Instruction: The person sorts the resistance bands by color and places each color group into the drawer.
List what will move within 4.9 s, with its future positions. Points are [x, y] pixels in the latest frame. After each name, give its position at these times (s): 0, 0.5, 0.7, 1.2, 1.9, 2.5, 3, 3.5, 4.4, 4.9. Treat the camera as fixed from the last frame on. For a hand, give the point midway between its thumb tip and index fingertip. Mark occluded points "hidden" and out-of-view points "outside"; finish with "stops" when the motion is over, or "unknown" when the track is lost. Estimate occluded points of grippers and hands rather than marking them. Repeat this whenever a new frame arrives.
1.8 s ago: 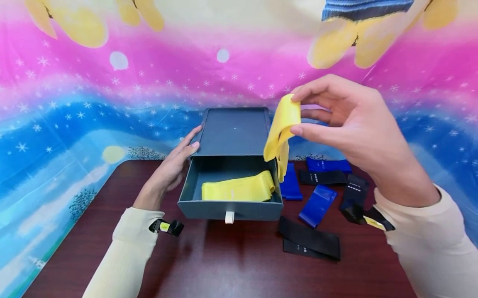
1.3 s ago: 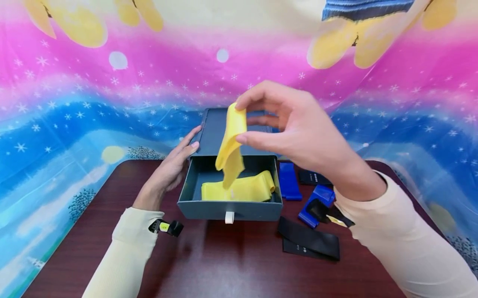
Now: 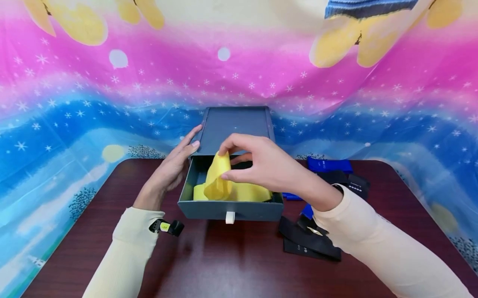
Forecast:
yellow resistance band: [217, 177] [232, 183] [237, 184] [237, 188] [238, 188] [238, 188] [238, 188] hidden hidden hidden
gray drawer with white tab: [230, 204] [230, 204] [230, 204] [230, 204] [230, 204] [230, 204] [231, 188] [232, 165] stops
right hand: [222, 168] [253, 183] [257, 184] [259, 185] [241, 220] [227, 226] [229, 204] [232, 179] [242, 180] [235, 191]

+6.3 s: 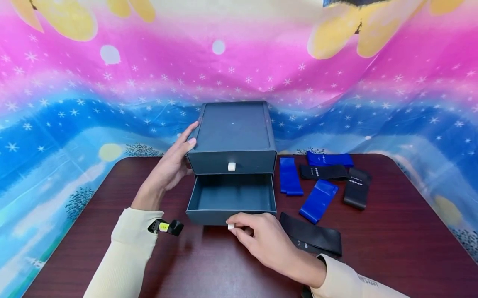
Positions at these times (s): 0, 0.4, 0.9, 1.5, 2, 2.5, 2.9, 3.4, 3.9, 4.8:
black resistance band: [312, 236] [312, 236] [312, 236] [303, 233] [311, 236] [310, 237] [310, 238] [310, 232] [321, 208] [293, 166]
right hand: [228, 228] [229, 234] [263, 238] [312, 234] [327, 242] [331, 247] [336, 250] [336, 235] [335, 206] [311, 161]

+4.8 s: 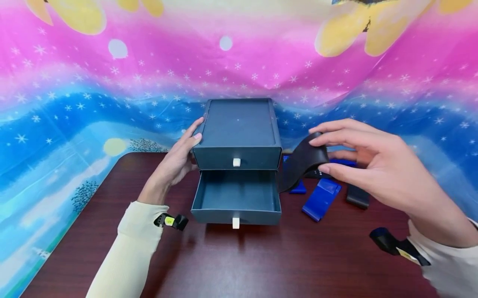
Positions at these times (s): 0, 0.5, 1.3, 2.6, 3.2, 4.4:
black resistance band: [302, 161] [245, 181] hidden [241, 197] stops
black resistance band: [358, 197] [358, 197] [358, 197] [358, 197] [358, 197] [359, 186]
right hand: [318, 157] [254, 170] unknown

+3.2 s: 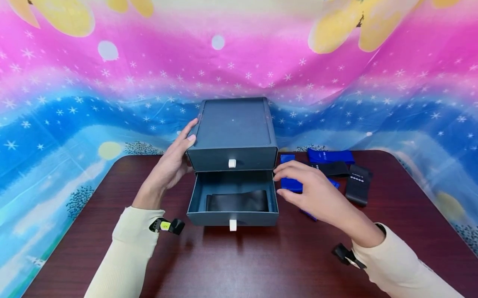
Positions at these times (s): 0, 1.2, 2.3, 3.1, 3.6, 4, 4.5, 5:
black resistance band: [358, 185] [357, 184] [358, 183] [359, 183] [342, 176] [324, 171] [291, 168] [246, 183]
right hand: [279, 187] [350, 194] [356, 192] [370, 176] [358, 165] [340, 156] [304, 150] [250, 166]

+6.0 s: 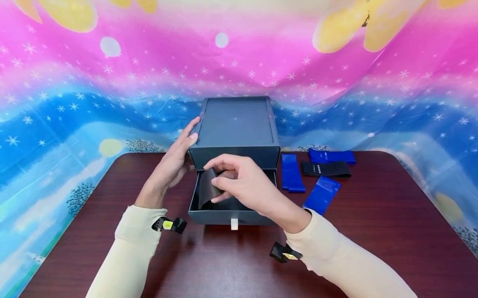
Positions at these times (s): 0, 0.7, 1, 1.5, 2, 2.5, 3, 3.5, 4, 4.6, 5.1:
black resistance band: [208, 190] [228, 197] [230, 200] stops
right hand: [210, 175] [247, 184] [254, 186] [264, 183] [280, 175] [301, 170] [322, 163] [334, 163] [341, 167] [348, 168] [345, 163]

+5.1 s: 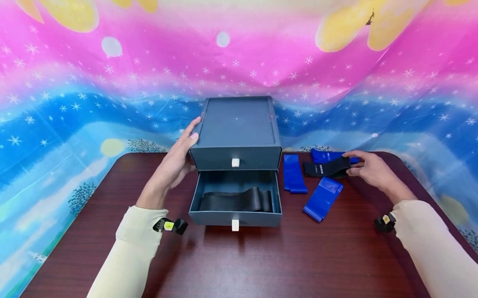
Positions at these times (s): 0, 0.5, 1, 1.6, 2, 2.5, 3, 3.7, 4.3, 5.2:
black resistance band: [327, 168] [327, 162] [330, 154] hidden hidden [311, 152] [262, 171] [217, 183] [206, 191] [227, 201]
right hand: [348, 164] [340, 153] [337, 144] [337, 137] [336, 138] [322, 141] [270, 162] [216, 170] [200, 177] [245, 199]

